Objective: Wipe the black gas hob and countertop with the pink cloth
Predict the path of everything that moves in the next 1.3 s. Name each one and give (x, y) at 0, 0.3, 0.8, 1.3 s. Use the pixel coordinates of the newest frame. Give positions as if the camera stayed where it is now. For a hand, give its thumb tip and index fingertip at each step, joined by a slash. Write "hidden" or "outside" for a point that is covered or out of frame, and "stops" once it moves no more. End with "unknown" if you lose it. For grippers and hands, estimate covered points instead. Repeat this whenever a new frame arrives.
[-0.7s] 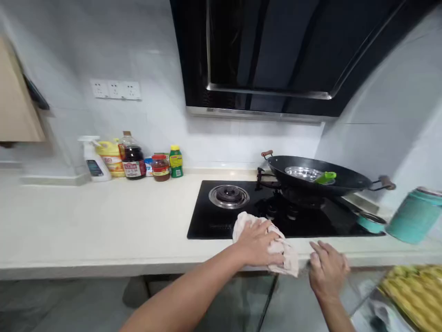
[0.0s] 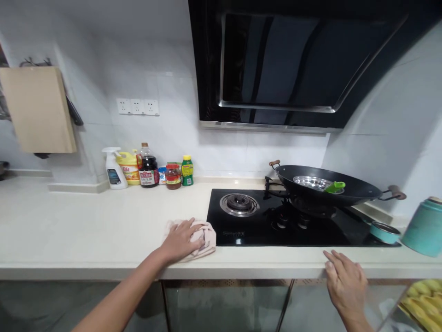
pink cloth: (195, 239) (189, 261) (271, 263) (316, 258)
left hand: (203, 240)/(203, 225) (197, 266)/(202, 248) (288, 293)/(297, 262) (337, 281)/(342, 263)
right hand: (328, 264)/(325, 252) (328, 263)/(325, 252) (340, 264)/(333, 253) (352, 271)/(341, 255)

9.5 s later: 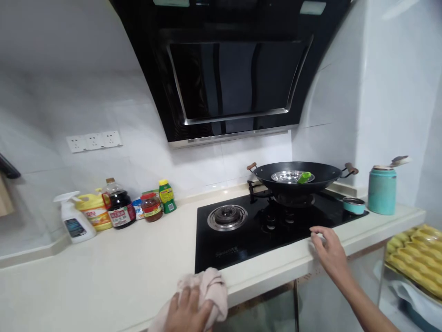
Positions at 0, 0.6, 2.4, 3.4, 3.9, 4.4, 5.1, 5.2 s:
pink cloth: (198, 298) (286, 261) (312, 219) (250, 225) (249, 205) (233, 214) (204, 229) (205, 235)
left hand: (218, 318)/(214, 303) (301, 271)/(304, 259) (190, 281)/(192, 274) (201, 244)/(202, 243) (203, 248)/(206, 244) (194, 236)/(198, 230) (180, 229)/(184, 228) (179, 228)/(183, 229)
right hand: (313, 234)/(311, 232) (305, 287)/(305, 264) (308, 223)/(307, 213) (245, 221)/(247, 219) (241, 202)/(246, 202) unknown

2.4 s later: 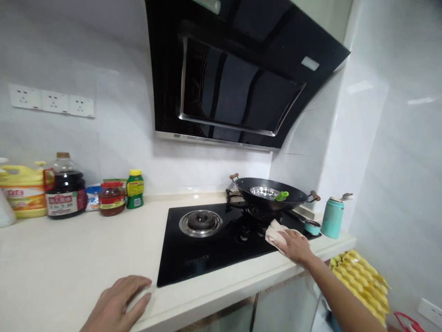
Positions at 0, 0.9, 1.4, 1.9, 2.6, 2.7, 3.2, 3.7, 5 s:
pink cloth: (280, 237) (224, 236) (224, 216) (207, 222) (173, 235) (174, 241) (193, 265) (206, 260) (180, 215)
left hand: (147, 295)/(150, 286) (170, 251)/(170, 250) (169, 256)/(173, 252) (162, 241)/(167, 234) (147, 230)/(150, 230) (146, 230)/(150, 231) (151, 234)/(154, 236) (152, 237)/(155, 239) (155, 235)/(158, 240)
right hand: (277, 240)/(277, 231) (220, 231)/(222, 230) (217, 211)/(221, 211) unknown

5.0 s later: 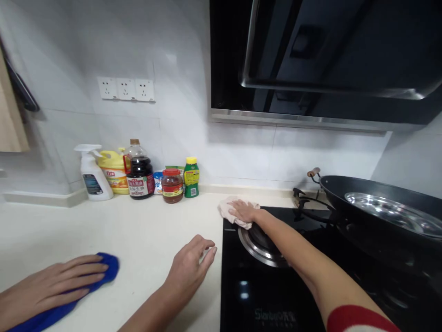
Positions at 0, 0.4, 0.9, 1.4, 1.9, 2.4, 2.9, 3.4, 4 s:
pink cloth: (237, 211) (268, 210) (307, 238) (284, 281) outside (316, 293) outside outside outside
left hand: (214, 250)/(216, 253) (214, 250)/(216, 254) (213, 248)/(216, 252) (215, 250)/(218, 253) (213, 246)/(213, 253) (218, 248)/(217, 253) (222, 274)/(220, 269) outside/(187, 317) outside/(183, 310)
right hand: (229, 212)/(228, 204) (259, 211)/(260, 203) (288, 236)/(290, 230) (268, 279)/(268, 266) outside/(239, 330) (298, 286)/(297, 264) outside outside outside

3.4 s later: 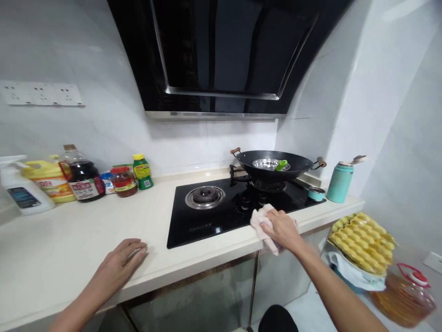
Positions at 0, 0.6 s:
pink cloth: (271, 228) (232, 238)
right hand: (264, 224)/(266, 221) (224, 231)/(230, 226)

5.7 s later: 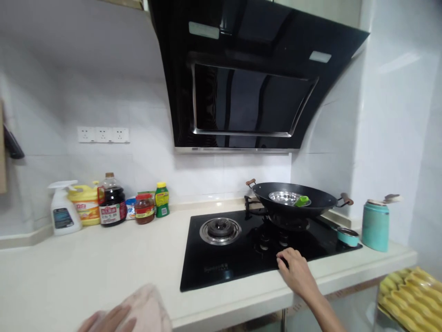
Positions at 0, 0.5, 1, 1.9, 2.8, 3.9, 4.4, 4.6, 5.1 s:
pink cloth: hidden hidden outside hidden (169, 226) (158, 277) (158, 290) (158, 296) (158, 315)

